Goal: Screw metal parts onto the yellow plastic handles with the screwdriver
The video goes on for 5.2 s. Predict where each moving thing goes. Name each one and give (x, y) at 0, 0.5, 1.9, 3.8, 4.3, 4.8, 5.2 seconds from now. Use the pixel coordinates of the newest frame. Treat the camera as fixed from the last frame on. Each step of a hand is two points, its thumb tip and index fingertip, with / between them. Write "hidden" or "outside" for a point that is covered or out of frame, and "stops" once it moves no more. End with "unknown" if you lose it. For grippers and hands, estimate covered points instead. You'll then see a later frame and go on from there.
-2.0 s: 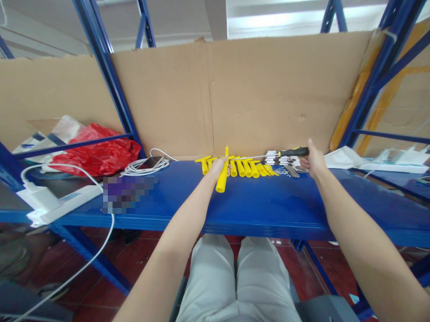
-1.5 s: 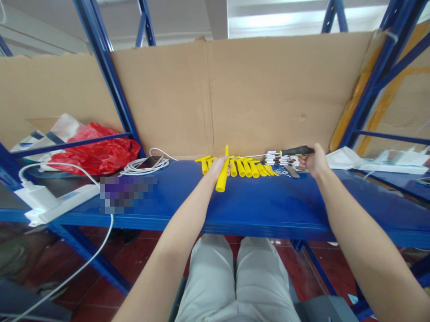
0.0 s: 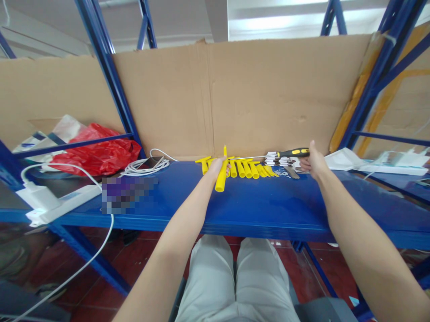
black and yellow screwdriver: hidden hidden (286, 156) hidden (285, 159) (257, 178) (259, 179)
yellow T-shaped plastic handle: (222, 174) (221, 174) (220, 174) (221, 173) (221, 173) (226, 174) (235, 180)
left hand: (226, 157)/(230, 158) (224, 156)/(230, 158) (223, 156)/(227, 158) (223, 156)/(228, 158) (224, 154)/(229, 157) (229, 156)/(234, 159) (242, 161)/(245, 167)

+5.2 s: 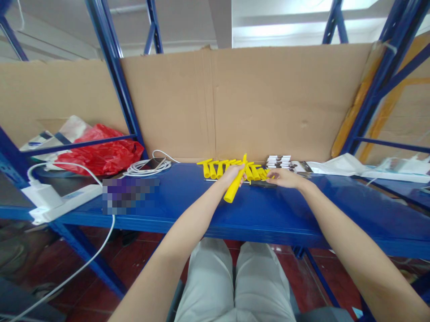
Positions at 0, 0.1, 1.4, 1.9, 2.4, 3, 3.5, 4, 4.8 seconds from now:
black and yellow screwdriver: (259, 183) (259, 183) (259, 183) hidden hidden (259, 183) (274, 164) (284, 161) (297, 156)
yellow T-shaped plastic handle: (236, 183) (238, 185) (241, 178) (270, 174) (251, 176) (228, 178) (228, 181) stops
left hand: (244, 164)/(246, 170) (248, 166)/(251, 173) (246, 162)/(253, 164) (273, 163)/(280, 165) unknown
right hand: (265, 180)/(265, 179) (262, 173)/(261, 174) (290, 176)/(288, 178) (288, 176)/(287, 177) (288, 173)/(286, 175) (265, 188)/(266, 184) (279, 160)/(286, 160) unknown

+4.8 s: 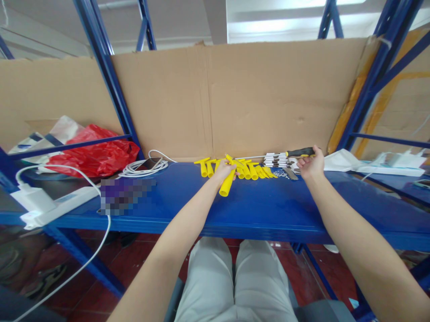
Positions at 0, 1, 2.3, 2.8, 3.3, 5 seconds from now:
black and yellow screwdriver: (294, 153) (295, 153) (288, 154) stops
left hand: (236, 165)/(232, 160) (231, 168)/(229, 160) (227, 165)/(224, 157) stops
right hand: (312, 141)/(312, 155) (314, 138)/(310, 153) (301, 145)/(300, 153) stops

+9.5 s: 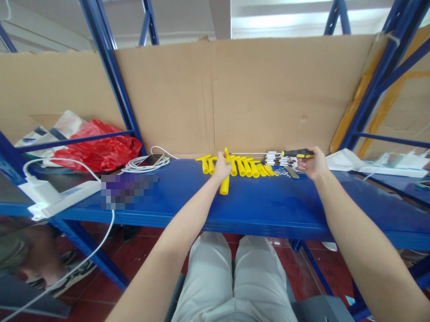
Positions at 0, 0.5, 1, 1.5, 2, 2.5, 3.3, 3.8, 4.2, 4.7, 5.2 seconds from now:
black and yellow screwdriver: (293, 153) (294, 158) (262, 177) (267, 175) stops
yellow T-shaped plastic handle: (226, 176) (225, 175) (229, 179) (231, 181) (232, 181) (234, 181) (264, 173) (280, 170) (282, 159) (266, 162) (263, 169)
left hand: (229, 162)/(227, 155) (226, 161)/(223, 153) (236, 164)/(234, 156) (241, 167)/(239, 160) (245, 168)/(242, 161) (245, 168)/(244, 161) (272, 162)/(271, 157) (285, 162)/(284, 161) (275, 163)/(289, 156) (259, 165)/(272, 163) (249, 174)/(264, 167)
right hand: (303, 142)/(304, 152) (303, 145)/(306, 153) (272, 181)/(271, 174) (245, 161)/(245, 161) (246, 158)/(245, 159) (248, 158)/(245, 160) (288, 170)/(286, 171) (299, 163)/(296, 161) (287, 155)/(287, 160) (283, 160)/(286, 163) (290, 166)/(293, 165)

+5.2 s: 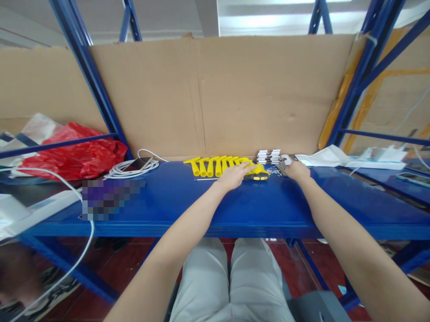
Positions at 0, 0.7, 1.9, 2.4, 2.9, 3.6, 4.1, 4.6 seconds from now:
yellow T-shaped plastic handle: (254, 168) (257, 166) (224, 167) (230, 166) (230, 165) (227, 150) (247, 160) (235, 159)
left hand: (241, 174)/(255, 167) (245, 173)/(257, 166) (227, 160)/(227, 154) (219, 148)/(219, 139) (233, 168)/(228, 169) (223, 152)/(222, 150) (241, 167)/(240, 159) (231, 165)/(231, 162)
right hand: (281, 164)/(284, 163) (264, 165)/(251, 159) (262, 163)/(258, 163) (265, 159)/(263, 160) (267, 166)/(267, 169) (253, 154)/(252, 155) (261, 145)/(257, 147) (263, 152)/(259, 153)

